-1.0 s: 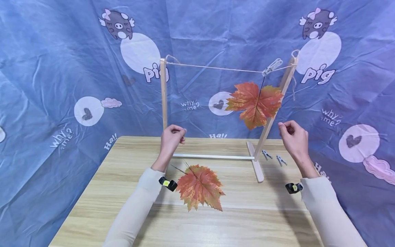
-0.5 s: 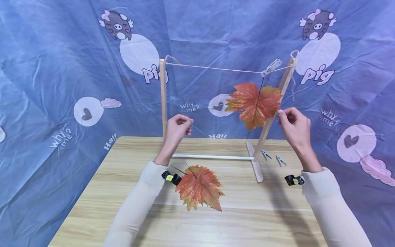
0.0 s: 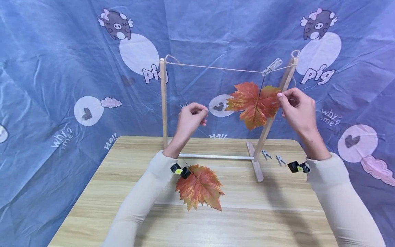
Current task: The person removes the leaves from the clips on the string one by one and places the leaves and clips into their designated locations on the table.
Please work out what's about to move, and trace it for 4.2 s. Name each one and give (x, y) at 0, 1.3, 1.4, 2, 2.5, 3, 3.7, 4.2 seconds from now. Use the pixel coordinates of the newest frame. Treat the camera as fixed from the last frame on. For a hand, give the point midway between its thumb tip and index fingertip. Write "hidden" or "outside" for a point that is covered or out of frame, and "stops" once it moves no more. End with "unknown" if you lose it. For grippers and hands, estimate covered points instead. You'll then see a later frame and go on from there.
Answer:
orange maple leaf: (255, 106) (255, 106) (255, 106) (258, 110) (258, 108) (255, 110) (253, 112) (247, 114)
left hand: (212, 110) (257, 86) (259, 85) (265, 81) (270, 79) (269, 79) (265, 81) (259, 82)
right hand: (285, 95) (287, 54) (287, 54) (280, 62) (281, 62) (280, 63) (286, 57) (286, 56)

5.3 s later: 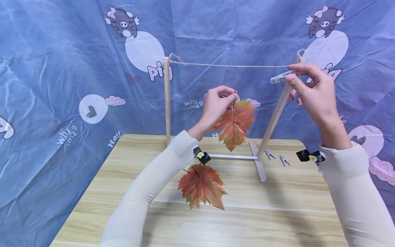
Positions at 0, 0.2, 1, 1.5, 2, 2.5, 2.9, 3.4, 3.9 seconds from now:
orange maple leaf: (235, 124) (231, 127) (217, 143) (213, 150) (208, 161) (205, 171) (202, 176) (203, 185) (206, 189)
white clothespin: (282, 77) (282, 82) (283, 102) (280, 114) (276, 128) (276, 139) (276, 146) (279, 155) (276, 160)
left hand: (242, 93) (237, 97) (221, 114) (216, 121) (211, 132) (207, 143) (204, 148) (205, 156) (207, 164)
right hand: (293, 71) (293, 77) (293, 99) (288, 116) (283, 129) (283, 142) (284, 150) (285, 158) (284, 165)

